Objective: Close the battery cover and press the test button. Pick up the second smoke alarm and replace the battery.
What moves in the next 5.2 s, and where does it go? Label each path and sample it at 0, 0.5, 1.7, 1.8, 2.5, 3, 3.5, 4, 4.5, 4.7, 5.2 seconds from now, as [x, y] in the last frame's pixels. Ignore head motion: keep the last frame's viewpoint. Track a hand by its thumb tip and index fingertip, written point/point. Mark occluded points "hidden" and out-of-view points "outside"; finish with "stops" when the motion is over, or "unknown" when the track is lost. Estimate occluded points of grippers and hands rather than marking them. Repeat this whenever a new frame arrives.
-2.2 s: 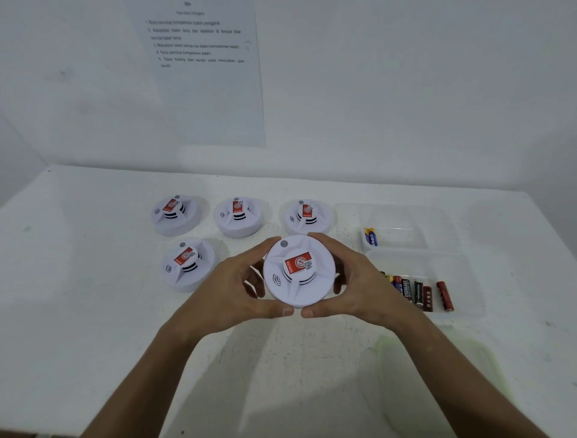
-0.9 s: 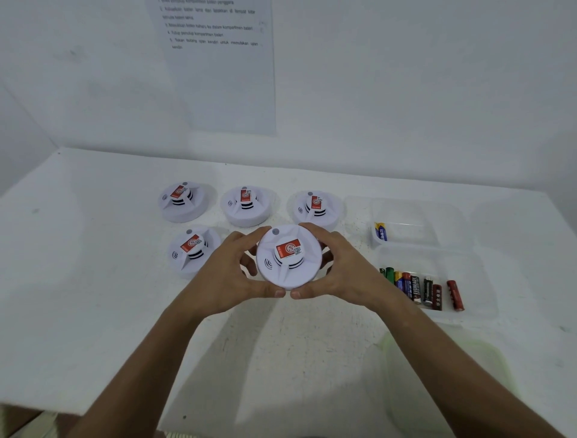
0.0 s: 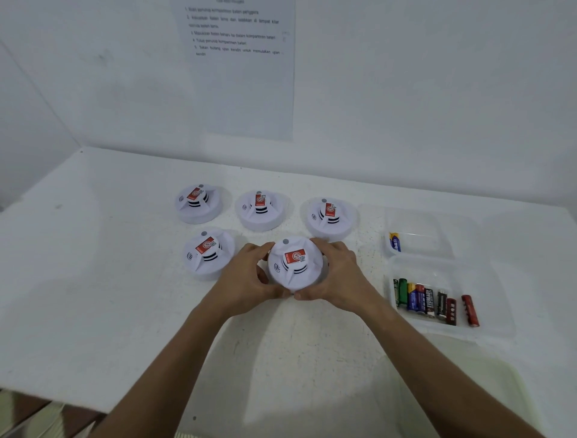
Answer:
white round smoke alarm: [209, 252] [209, 252] [293, 235] [312, 235] [327, 260] [322, 268] [311, 277] [338, 274] [331, 282] [349, 284] [412, 274]
white oblong battery cover plate: hidden hidden [284, 235] [302, 234] [323, 258] [319, 264] [308, 270] [244, 295] hidden hidden hidden
red Huahong AA battery: hidden hidden hidden hidden hidden hidden hidden [317, 268] [308, 277] [322, 280] [378, 267]
red and black AA battery: hidden hidden hidden hidden hidden hidden hidden [326, 271] [318, 279] [333, 282] [393, 271]
left hand: [295, 292]/[287, 243] [279, 277]/[265, 235] [263, 252]/[256, 207] [288, 256]/[283, 207] [306, 290]/[311, 238] [311, 296]/[311, 242] [301, 305]/[293, 259] [248, 325]/[228, 294] [304, 305]/[304, 277] [330, 305]/[330, 269] [382, 285]/[392, 252]
right hand: [294, 294]/[304, 243] [279, 282]/[296, 246] [294, 273]/[283, 202] [313, 279]/[303, 206] [318, 308]/[321, 226] [321, 317]/[321, 230] [313, 322]/[308, 245] [335, 323]/[330, 245] [330, 332]/[323, 247] [343, 332]/[338, 246] [398, 319]/[399, 242]

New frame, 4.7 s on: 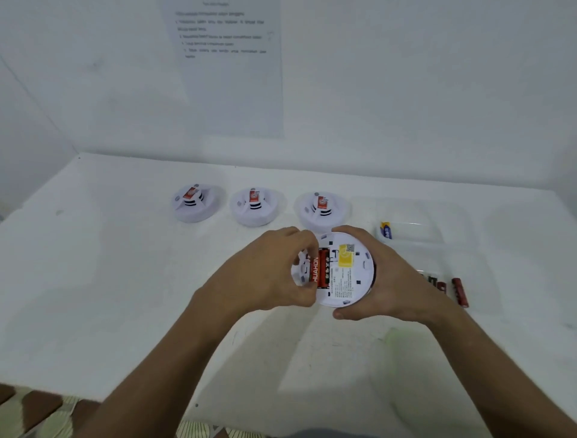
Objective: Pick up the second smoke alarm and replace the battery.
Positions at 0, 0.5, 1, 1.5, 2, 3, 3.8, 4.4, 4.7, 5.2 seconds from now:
white round smoke alarm: [338, 269] [396, 258] [433, 250] [486, 248] [482, 250] [463, 235] [483, 234] [498, 251] [519, 257] outside
red Huahong AA battery: [315, 268] [372, 252] [411, 241] [408, 210] [398, 234] hidden [399, 233] stops
red and black AA battery: [325, 268] [382, 255] [420, 244] [475, 240] [471, 243] [450, 229] [446, 194] [405, 236] stops
left hand: [322, 290]/[321, 256] [370, 269]/[380, 238] [417, 259]/[414, 233] [407, 202]/[407, 196] [399, 221]/[403, 223] [446, 241]/[458, 215] [454, 198]/[447, 180] [415, 230]/[405, 221] [417, 217]/[413, 203] [477, 300]/[454, 283]
right hand: [335, 316]/[328, 234] [388, 302]/[386, 228] [420, 284]/[429, 221] [463, 285]/[486, 223] [463, 284]/[478, 226] [445, 270]/[460, 208] [462, 269]/[481, 209] [477, 288]/[496, 226] [486, 297]/[518, 230] [574, 346]/outside

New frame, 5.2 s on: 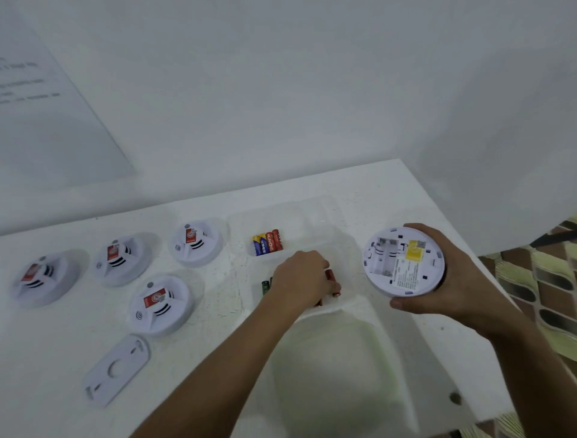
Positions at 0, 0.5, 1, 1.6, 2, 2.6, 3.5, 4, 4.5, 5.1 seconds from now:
white round smoke alarm: [404, 261] [396, 269] [371, 262] [364, 261] [387, 256] [391, 265] [373, 268] [359, 272] [278, 296] [161, 345]
dark red AA battery: [332, 282] [337, 264] [356, 270] [357, 264] [380, 260] [382, 265] [368, 280] [351, 281] [251, 320] [80, 379]
dark red AA battery: [318, 291] [318, 291] [318, 291] [318, 291] [318, 291] [318, 279] [351, 252] [344, 272] [265, 298] [154, 344]
left hand: [341, 285]/[326, 273] [330, 255]/[332, 253] [361, 261]/[357, 261] [357, 282]/[321, 238] [322, 259]/[312, 249] [322, 272]/[321, 265] [365, 250]/[353, 235] [352, 313]/[338, 244] [274, 343]/[258, 278] [109, 404]/[94, 343]
right hand: [394, 311]/[396, 233] [397, 316]/[385, 243] [369, 306]/[358, 233] [370, 305]/[350, 232] [391, 303]/[372, 232] [395, 310]/[377, 239] [371, 309]/[358, 236] [368, 317]/[342, 244] [295, 341]/[256, 269] [165, 407]/[150, 316]

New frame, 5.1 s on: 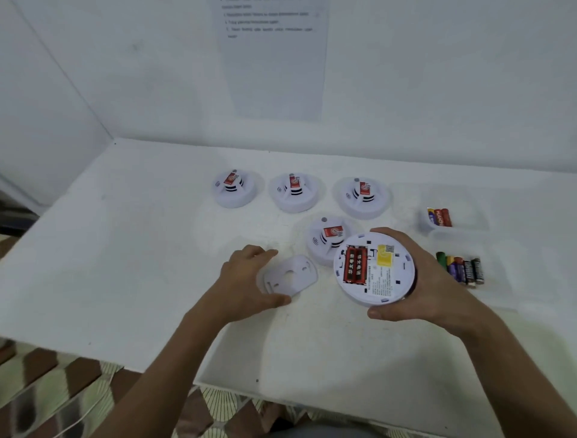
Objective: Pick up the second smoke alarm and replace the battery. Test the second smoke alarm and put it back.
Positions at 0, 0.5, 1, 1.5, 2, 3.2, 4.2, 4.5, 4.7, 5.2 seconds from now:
white round smoke alarm: [374, 268] [331, 279] [272, 264] [269, 264] [276, 262] [280, 241] [280, 231] [267, 240] stops
white oblong battery cover plate: [289, 276] [263, 264] [266, 261] [268, 260] [274, 260] [281, 239] hidden hidden hidden hidden
dark red AA battery: [350, 265] [310, 272] hidden hidden hidden hidden hidden hidden hidden hidden
dark red AA battery: [361, 266] [314, 274] hidden hidden hidden hidden hidden hidden hidden hidden
left hand: [293, 301]/[275, 250] [253, 288]/[245, 274] [245, 288]/[265, 243] [246, 289]/[269, 240] [257, 286]/[277, 239] [259, 265]/[280, 219] [261, 265]/[269, 204] [252, 271]/[264, 210] stops
right hand: [371, 320]/[364, 241] [318, 325]/[330, 248] [265, 306]/[276, 234] [258, 302]/[272, 232] [264, 298]/[278, 231] [279, 278]/[277, 214] [271, 268]/[283, 206] [267, 279]/[277, 212] stops

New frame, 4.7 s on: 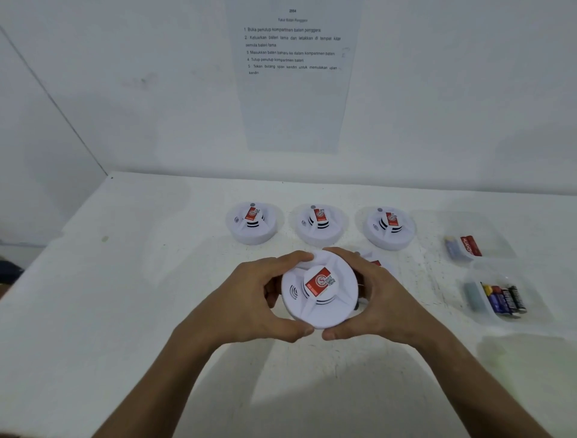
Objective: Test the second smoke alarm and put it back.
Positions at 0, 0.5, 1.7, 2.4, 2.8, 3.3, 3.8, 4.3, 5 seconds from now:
white round smoke alarm: [320, 288] [318, 289] [314, 286] [312, 286] [310, 287] [312, 285] [308, 286] [302, 283] [284, 276]
left hand: [312, 327]/[318, 258] [310, 326]/[314, 257] [309, 324]/[313, 253] [308, 323]/[309, 252] [306, 322]/[305, 252] [308, 322]/[306, 251] [304, 323]/[303, 254] [296, 320]/[297, 254] [281, 309]/[278, 261]
right hand: [321, 330]/[319, 254] [321, 330]/[318, 255] [317, 328]/[314, 255] [315, 329]/[314, 252] [312, 328]/[311, 256] [313, 328]/[313, 253] [310, 329]/[310, 255] [303, 323]/[304, 252] [285, 306]/[287, 258]

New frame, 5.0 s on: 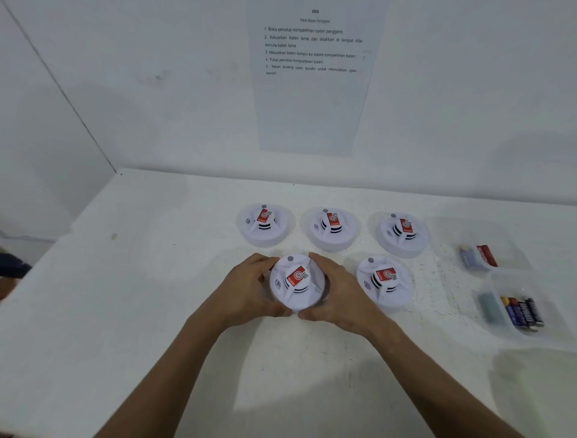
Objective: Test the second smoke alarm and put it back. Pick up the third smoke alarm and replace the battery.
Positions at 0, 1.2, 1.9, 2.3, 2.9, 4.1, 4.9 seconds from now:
white round smoke alarm: [264, 225] [279, 222] [526, 270] [570, 309] outside outside outside
white oblong battery cover plate: hidden hidden [500, 265] [544, 302] [567, 317] [469, 355] [469, 355]
black AA battery: hidden hidden hidden hidden hidden [554, 304] [568, 286]
left hand: [295, 315]/[292, 266] [274, 249]/[269, 209] [488, 298]/[483, 238] [528, 326]/[536, 272] outside/[530, 294] [564, 318]/[558, 287] outside/[558, 281]
right hand: [297, 312]/[300, 262] [280, 255]/[283, 194] [499, 320]/[499, 230] [539, 358]/[524, 267] [568, 361]/[554, 277] [570, 358]/[555, 270] outside/[571, 260]

